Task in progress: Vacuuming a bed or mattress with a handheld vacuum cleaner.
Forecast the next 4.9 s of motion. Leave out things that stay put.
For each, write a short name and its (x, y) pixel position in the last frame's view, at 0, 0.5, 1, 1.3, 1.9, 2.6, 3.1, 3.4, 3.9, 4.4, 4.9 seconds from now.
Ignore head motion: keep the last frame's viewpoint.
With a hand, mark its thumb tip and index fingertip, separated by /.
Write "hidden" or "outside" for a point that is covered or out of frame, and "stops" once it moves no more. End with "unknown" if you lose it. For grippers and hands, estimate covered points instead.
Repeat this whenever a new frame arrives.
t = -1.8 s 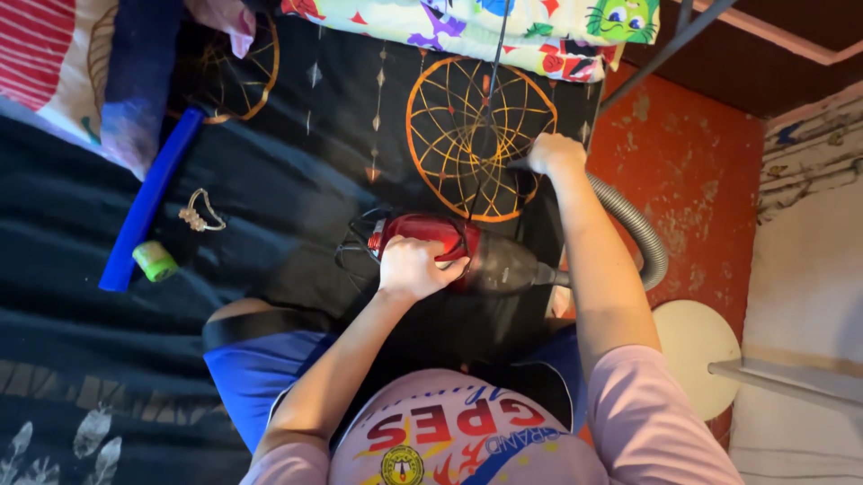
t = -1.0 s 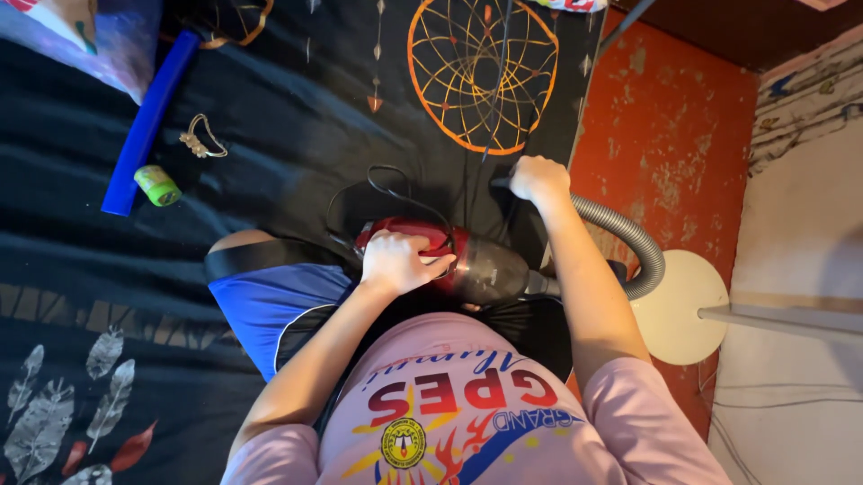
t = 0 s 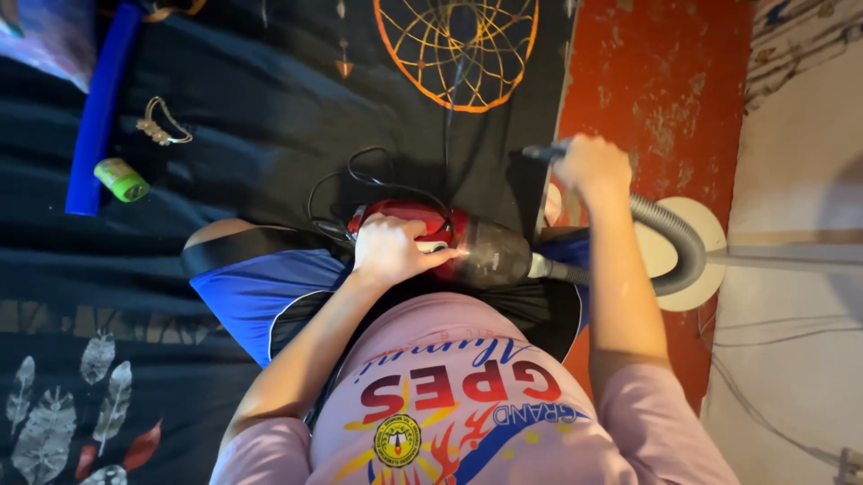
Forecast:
red handheld vacuum with grey hose: (453, 245) (470, 240) (461, 237) (397, 210) (334, 173) (328, 169) (344, 176) (354, 187) (330, 146) (347, 85) (344, 94)
left hand: (455, 254)/(416, 243) (472, 240)/(448, 219) (460, 242)/(426, 231) (391, 211)/(348, 210) (316, 154)/(287, 153) (311, 155)/(277, 165) (332, 185)/(297, 187) (355, 203)/(320, 194) (328, 132)/(310, 115) (345, 55)/(312, 56) (335, 68)/(313, 58)
right hand: (551, 160)/(552, 150) (540, 179)/(538, 173) (525, 201)/(517, 186) (437, 87)/(428, 67) (303, 8)/outside (353, 52)/(342, 49) (415, 99)/(407, 93) (434, 131)/(419, 127) (402, 15)/(403, 1) outside outside

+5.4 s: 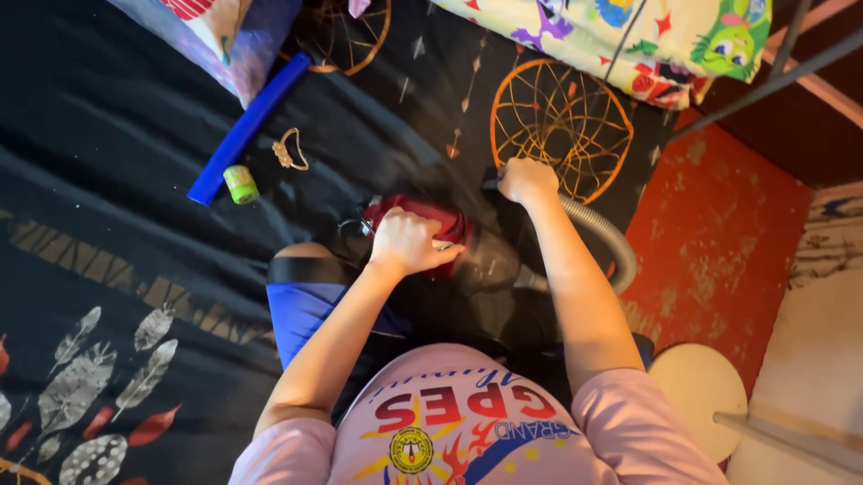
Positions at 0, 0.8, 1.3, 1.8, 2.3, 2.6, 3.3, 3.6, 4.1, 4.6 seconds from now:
red handheld vacuum with grey hose: (453, 244) (454, 295) (465, 178) (462, 175) (458, 186) (454, 226) (406, 267) (391, 242) (385, 229) (380, 234)
left hand: (458, 249)/(428, 242) (458, 283)/(433, 277) (462, 155)/(442, 152) (471, 141)/(450, 144) (468, 198)/(432, 193) (456, 235)/(424, 227) (414, 264)/(392, 253) (391, 235)/(362, 234) (388, 210)/(354, 213) (374, 231)/(340, 237)
right hand: (502, 183)/(503, 176) (515, 223)/(512, 201) (521, 49)/(530, 46) (514, 62)/(525, 55) (496, 132)/(513, 122) (491, 170)/(507, 160) (454, 194)/(450, 179) (391, 134)/(382, 116) (384, 119)/(376, 110) (420, 153)/(415, 152)

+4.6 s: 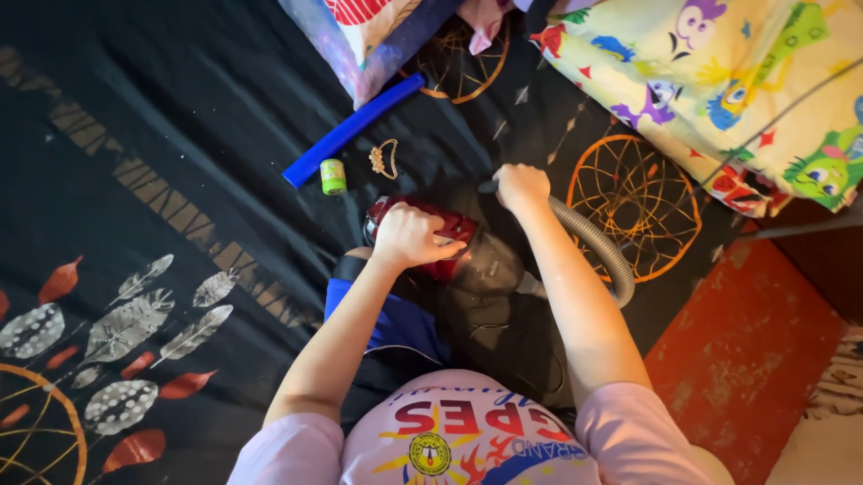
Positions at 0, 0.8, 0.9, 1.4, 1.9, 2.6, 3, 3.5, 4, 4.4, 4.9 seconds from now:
red handheld vacuum with grey hose: (453, 249) (454, 252) (452, 253) (452, 244) (450, 246) (447, 249) (441, 258) (453, 234) (424, 215) (433, 214) (306, 265)
long blue plastic tube: (351, 127) (351, 127) (351, 127) (351, 127) (354, 119) (182, 271) (131, 429) (100, 424) stops
gold hair claw clip: (383, 159) (383, 159) (383, 159) (383, 159) (382, 155) (221, 311) (205, 450) (167, 437) stops
small green jar: (333, 176) (333, 176) (333, 176) (332, 179) (330, 181) (258, 374) outside (161, 482) stops
left hand: (461, 244)/(426, 242) (456, 258)/(427, 250) (457, 248)/(430, 241) (379, 161)/(352, 130) (388, 167)/(352, 138) (224, 320)/(205, 307) (193, 460)/(163, 440) (447, 247)/(431, 209) (404, 226)/(392, 181) (418, 235)/(404, 196) (314, 222)/(277, 225)
right hand: (504, 185)/(498, 183) (548, 233)/(541, 222) (531, 207)/(528, 188) (463, 195)/(462, 177) (460, 197)/(461, 179) (453, 198)/(454, 180) (452, 206)/(453, 187) (511, 194)/(515, 172) (539, 198)/(538, 174) (512, 202)/(507, 171) (430, 160)/(424, 129)

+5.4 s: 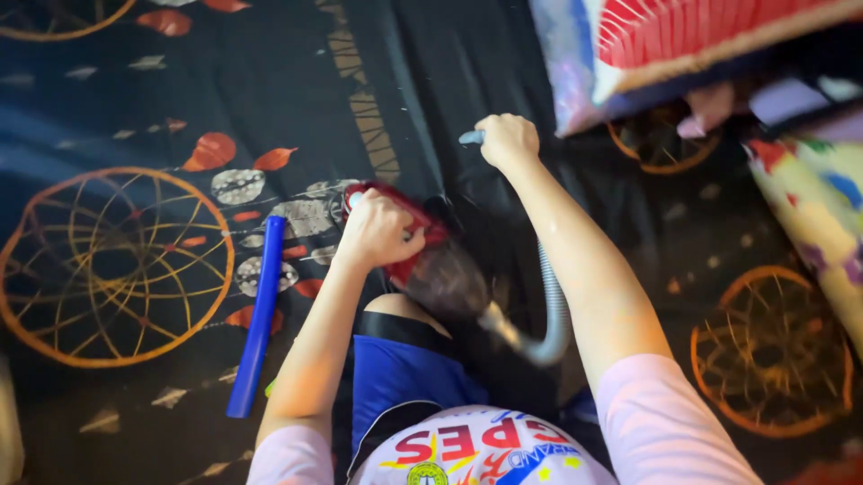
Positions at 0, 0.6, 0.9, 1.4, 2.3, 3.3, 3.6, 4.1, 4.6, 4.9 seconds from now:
red handheld vacuum with grey hose: (421, 256) (421, 264) (415, 275) (416, 280) (439, 251) (445, 244) (455, 262) (507, 238) (517, 219) (509, 220)
left hand: (422, 233)/(404, 231) (422, 242)/(401, 237) (427, 249)/(411, 240) (426, 255)/(412, 245) (450, 228)/(433, 225) (446, 227)/(430, 224) (454, 243)/(438, 248) (522, 210)/(502, 213) (541, 181)/(524, 180) (533, 190)/(517, 187)
right hand: (487, 139)/(477, 130) (496, 169)/(486, 165) (510, 209)/(501, 202) (547, 263)/(533, 253) (518, 176)/(513, 165) (545, 243)/(536, 234) (569, 290)/(559, 278) (630, 169)/(635, 153) (596, 153)/(594, 145) (592, 184)/(583, 171)

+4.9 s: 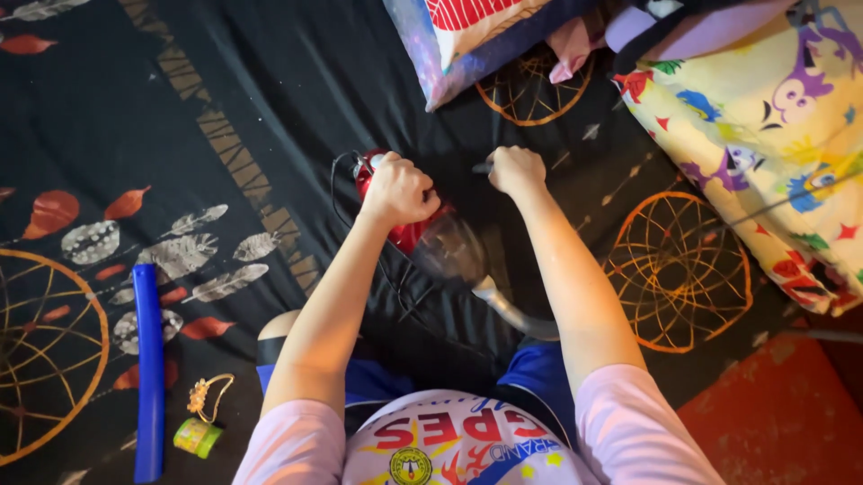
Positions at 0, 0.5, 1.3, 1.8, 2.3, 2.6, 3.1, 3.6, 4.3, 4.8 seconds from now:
red handheld vacuum with grey hose: (425, 226) (420, 241) (472, 235) (472, 232) (463, 226) (469, 248) (492, 268) (516, 221) (514, 226) (520, 230)
left hand: (435, 195)/(420, 195) (407, 228)/(392, 232) (483, 202)/(468, 208) (491, 197)/(474, 201) (476, 238)/(448, 215) (467, 257)/(441, 240) (508, 247)/(480, 243) (541, 190)/(513, 190) (534, 204)/(511, 203) (525, 223)/(502, 224)
right hand: (500, 172)/(490, 160) (509, 257)/(498, 246) (569, 160)/(569, 149) (555, 169)/(551, 159) (553, 234)/(548, 222) (560, 283)/(554, 267) (648, 227)/(656, 200) (593, 129)/(590, 122) (591, 174)/(584, 169) (616, 261)/(603, 249)

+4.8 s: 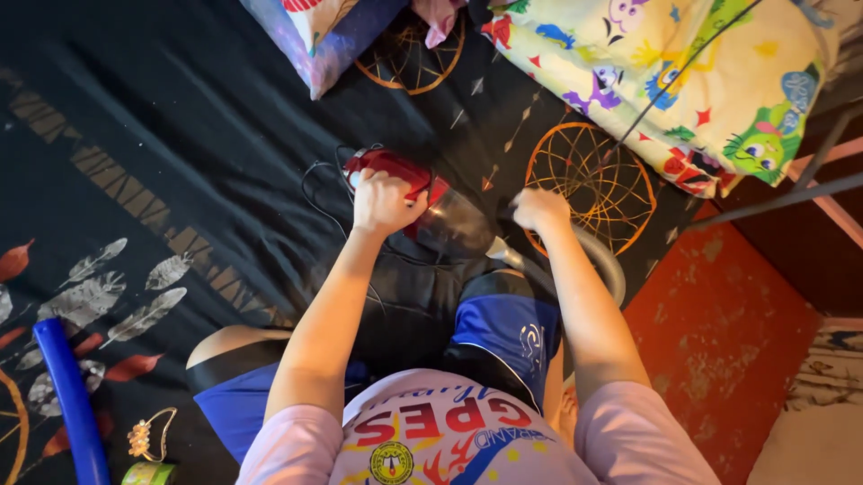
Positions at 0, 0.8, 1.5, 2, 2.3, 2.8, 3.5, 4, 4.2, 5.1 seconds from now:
red handheld vacuum with grey hose: (427, 205) (453, 197) (469, 189) (469, 197) (467, 204) (471, 204) (505, 171) (492, 188) (485, 192) (380, 147)
left hand: (424, 195)/(403, 201) (459, 157)/(446, 166) (475, 156)/(462, 161) (470, 187)/(452, 192) (467, 199)/(444, 200) (475, 165)/(460, 178) (518, 127)/(504, 137) (494, 174)/(474, 179) (486, 186)/(465, 189) (366, 100)/(352, 119)
right hand: (524, 213)/(512, 206) (553, 107)/(553, 101) (550, 114)/(546, 108) (533, 183)/(532, 177) (539, 219)/(532, 209) (580, 127)/(582, 114) (574, 106)/(569, 104) (551, 167)/(555, 165) (547, 190)/(551, 186) (434, 52)/(429, 46)

